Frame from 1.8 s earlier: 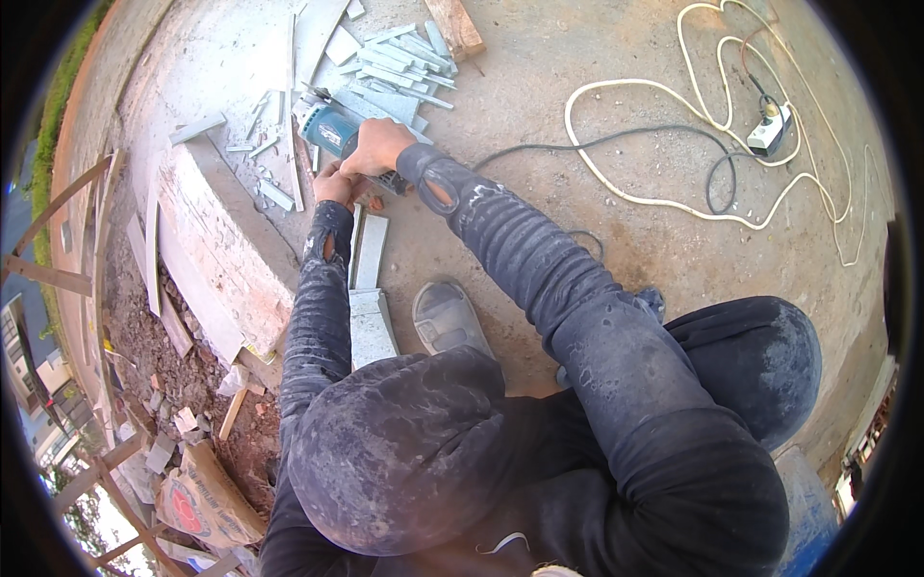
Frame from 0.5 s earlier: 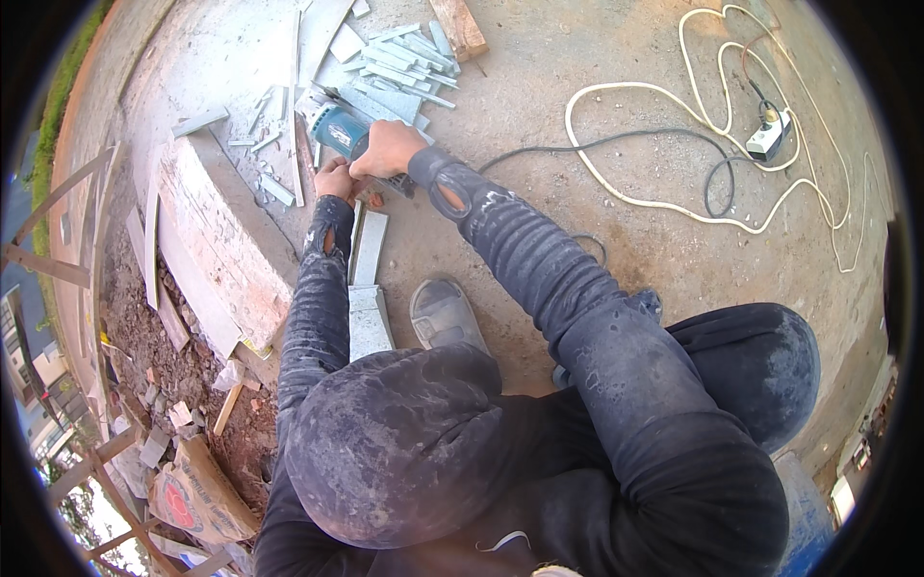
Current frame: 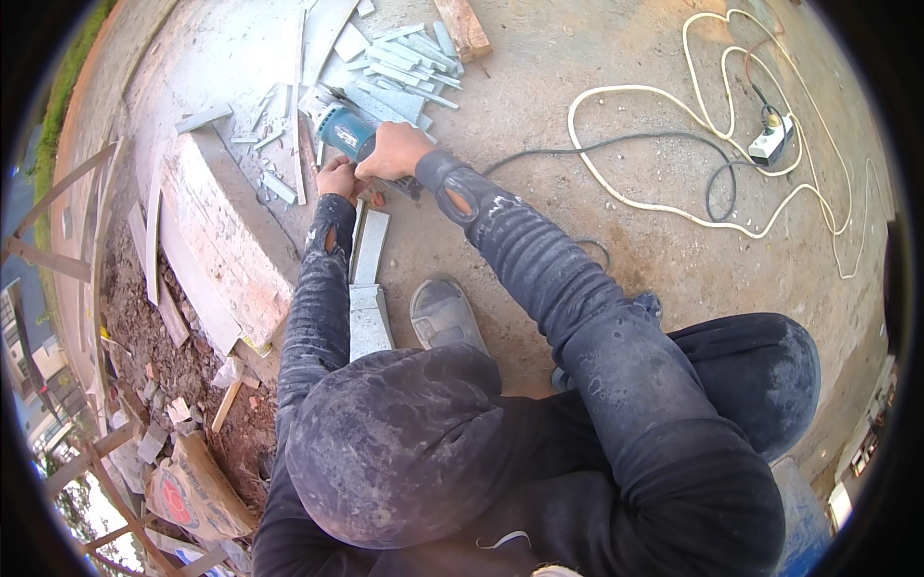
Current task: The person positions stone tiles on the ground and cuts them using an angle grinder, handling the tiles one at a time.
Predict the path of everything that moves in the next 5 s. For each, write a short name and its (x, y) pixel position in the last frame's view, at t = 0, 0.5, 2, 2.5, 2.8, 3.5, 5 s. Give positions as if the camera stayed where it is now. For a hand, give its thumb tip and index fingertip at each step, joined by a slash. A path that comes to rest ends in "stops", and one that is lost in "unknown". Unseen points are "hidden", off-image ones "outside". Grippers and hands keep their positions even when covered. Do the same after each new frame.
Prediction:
teal angle grinder: (349, 136) (353, 137) (361, 143) (367, 144) (368, 146) (374, 149) (381, 155)
right hand: (367, 178)/(388, 151) (370, 179)/(392, 153) (380, 184)/(404, 162) (386, 188)/(408, 165) (387, 190)/(410, 167) (393, 193)/(415, 170) (403, 198)/(424, 175)

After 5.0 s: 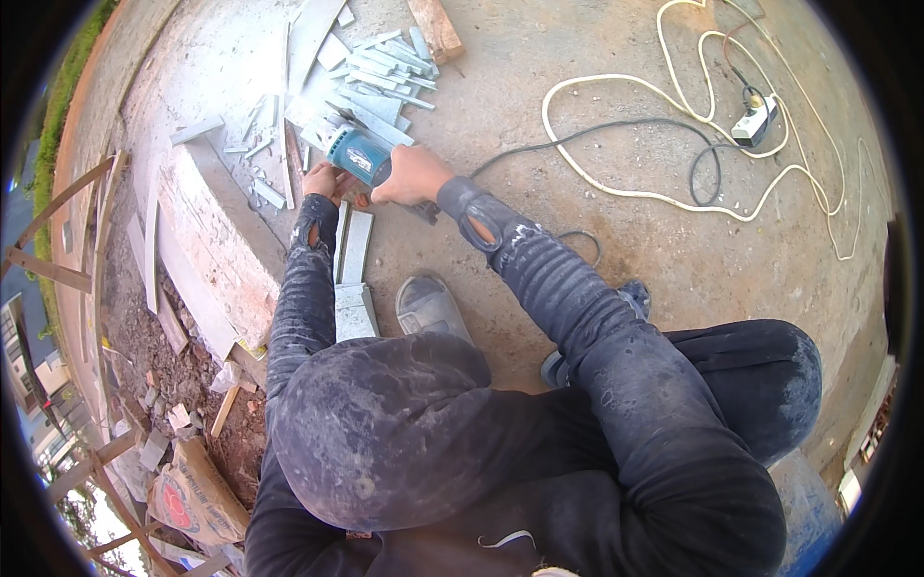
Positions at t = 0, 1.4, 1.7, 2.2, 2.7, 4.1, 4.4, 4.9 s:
teal angle grinder: (362, 157) (368, 160) (370, 163) (373, 163) (372, 163) (378, 169) (380, 172) (388, 177)
right hand: (384, 197)/(405, 175) (390, 202)/(409, 180) (394, 205)/(413, 179) (398, 206)/(416, 181) (396, 204)/(415, 180) (402, 210)/(420, 183) (403, 212)/(421, 184) (411, 218)/(427, 190)

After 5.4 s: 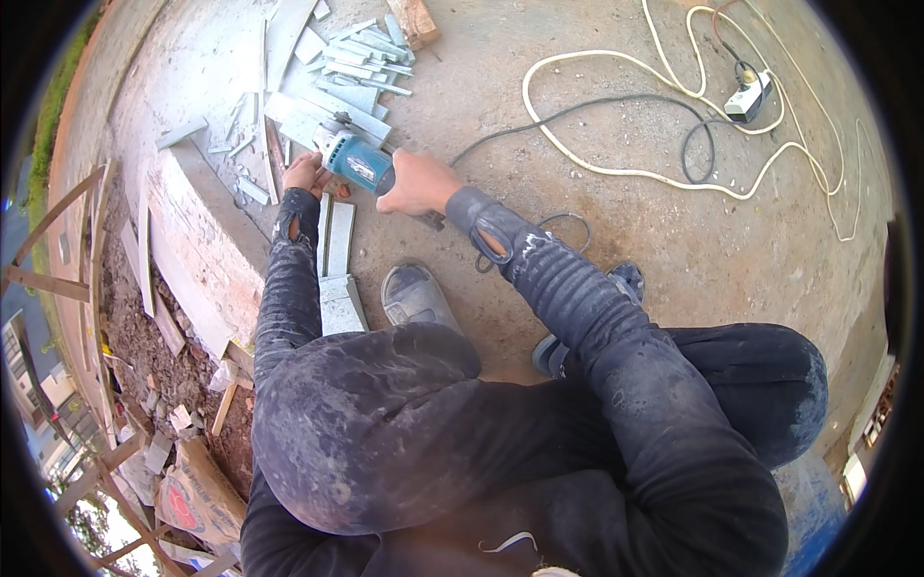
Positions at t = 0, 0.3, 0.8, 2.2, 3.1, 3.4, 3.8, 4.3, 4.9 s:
teal angle grinder: (364, 164) (367, 166) (371, 168) (379, 174) (379, 174) (382, 175) (387, 180) (396, 187) (389, 182)
right hand: (389, 206)/(406, 175) (392, 206)/(408, 176) (396, 209)/(412, 177) (405, 214)/(421, 181) (405, 213)/(421, 183) (407, 214)/(422, 182) (413, 219)/(428, 185) (421, 222)/(432, 192) (414, 219)/(427, 188)

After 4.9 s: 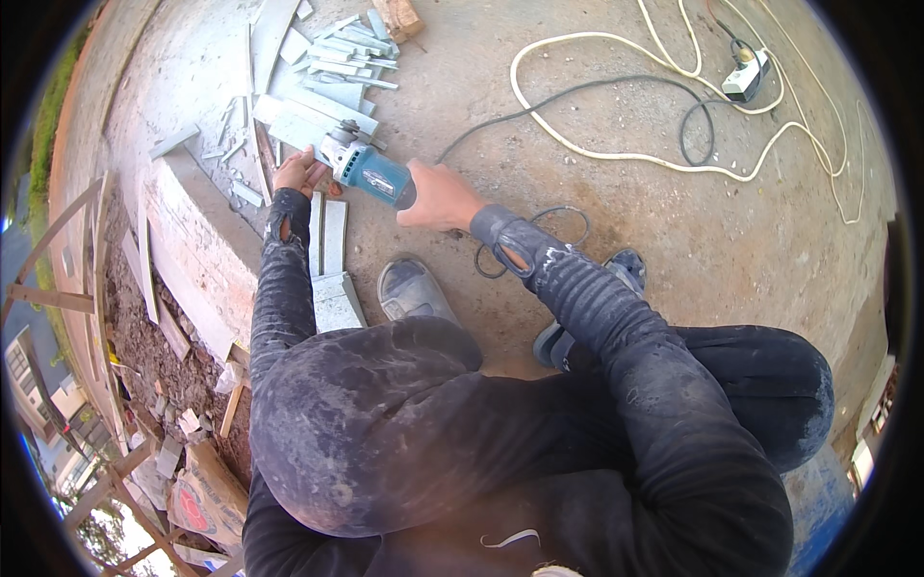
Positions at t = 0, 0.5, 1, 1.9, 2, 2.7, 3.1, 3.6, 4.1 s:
teal angle grinder: (380, 177) (384, 179) (380, 177) (419, 84) (421, 81) (376, 94) (318, 131) (371, 65) (507, 20)
wide pale blue stone tile: (303, 128) (306, 128) (303, 129) (314, 134) (315, 134) (316, 130) (275, 116) (325, 128) (325, 128)
left hand: (310, 148)/(305, 151) (310, 147)/(307, 150) (307, 146)/(309, 147) (314, 146)/(313, 149) (315, 146)/(313, 149) (324, 141)/(314, 140) (322, 147)/(314, 142) (298, 90)/(281, 90) (322, 60)/(314, 63)
right hand: (406, 213)/(419, 182) (409, 215)/(422, 182) (407, 214)/(421, 182) (427, 130)/(446, 110) (429, 127)/(449, 107) (389, 138)/(408, 118) (345, 167)/(365, 135) (373, 109)/(402, 87) (494, 62)/(519, 56)

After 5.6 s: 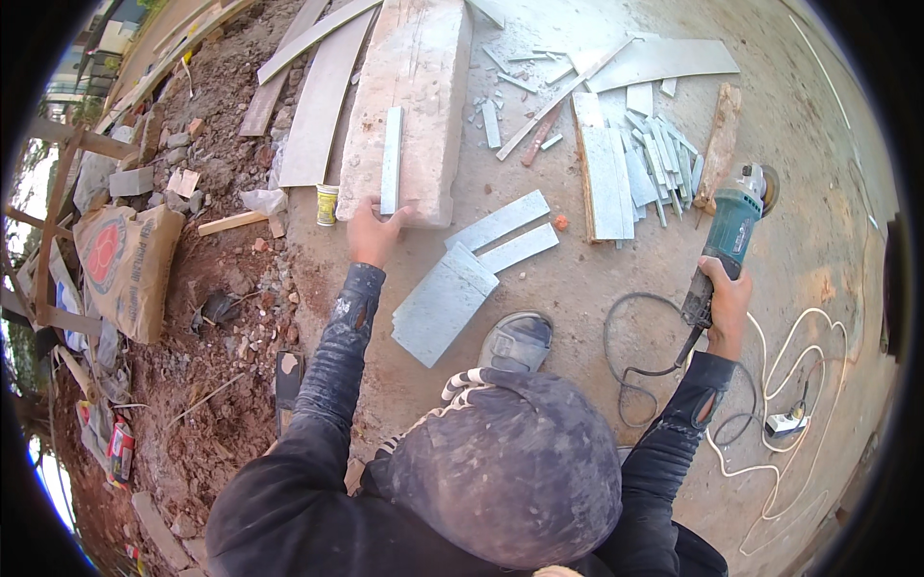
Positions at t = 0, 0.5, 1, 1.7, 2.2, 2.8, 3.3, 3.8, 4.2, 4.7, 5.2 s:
teal angle grinder: (729, 239) (697, 217) (608, 171) (598, 149) (595, 145) (594, 144) (593, 142) (594, 143) (597, 148) (598, 154) (600, 162)
wide pale blue stone tile: (606, 172) (606, 172) (591, 108) hidden hidden hidden hidden hidden hidden hidden hidden
left hand: (402, 206)/(381, 203) (524, 208)/(516, 199) (571, 179)/(572, 162) (571, 179)/(575, 166) (565, 176)/(570, 168) (567, 177)/(573, 170) stops
right hand: (707, 259)/(709, 262) (674, 249)/(682, 247) (595, 215)/(615, 206) (584, 189)/(601, 187) (581, 178)/(597, 180) (578, 178)/(597, 182) (576, 178)/(596, 183) (578, 181)/(597, 185) (579, 188)/(596, 189) (579, 197)/(598, 194) (584, 205)/(604, 201)

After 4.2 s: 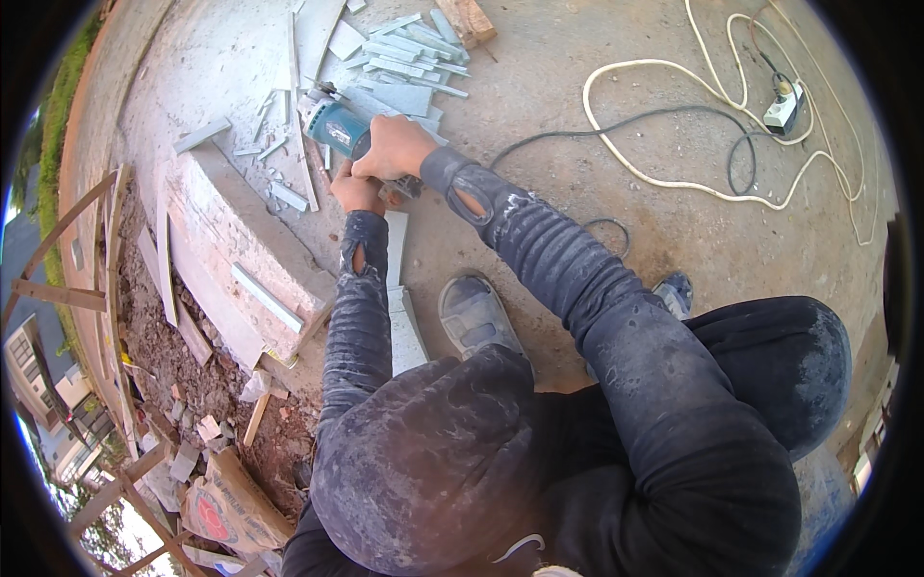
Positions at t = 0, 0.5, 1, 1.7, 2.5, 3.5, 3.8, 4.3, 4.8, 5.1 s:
teal angle grinder: (341, 130) (346, 132) (351, 136) (360, 140) (367, 145) (377, 150) (382, 153) (386, 157) (393, 161) (394, 162)
right hand: (362, 172)/(384, 147) (369, 178)/(389, 148) (376, 179)/(398, 148) (390, 185)/(408, 154) (397, 190)/(414, 159) (405, 196)/(424, 164) (408, 198)/(427, 166) (414, 203)/(432, 170) (419, 205)/(438, 172) (421, 206)/(440, 175)

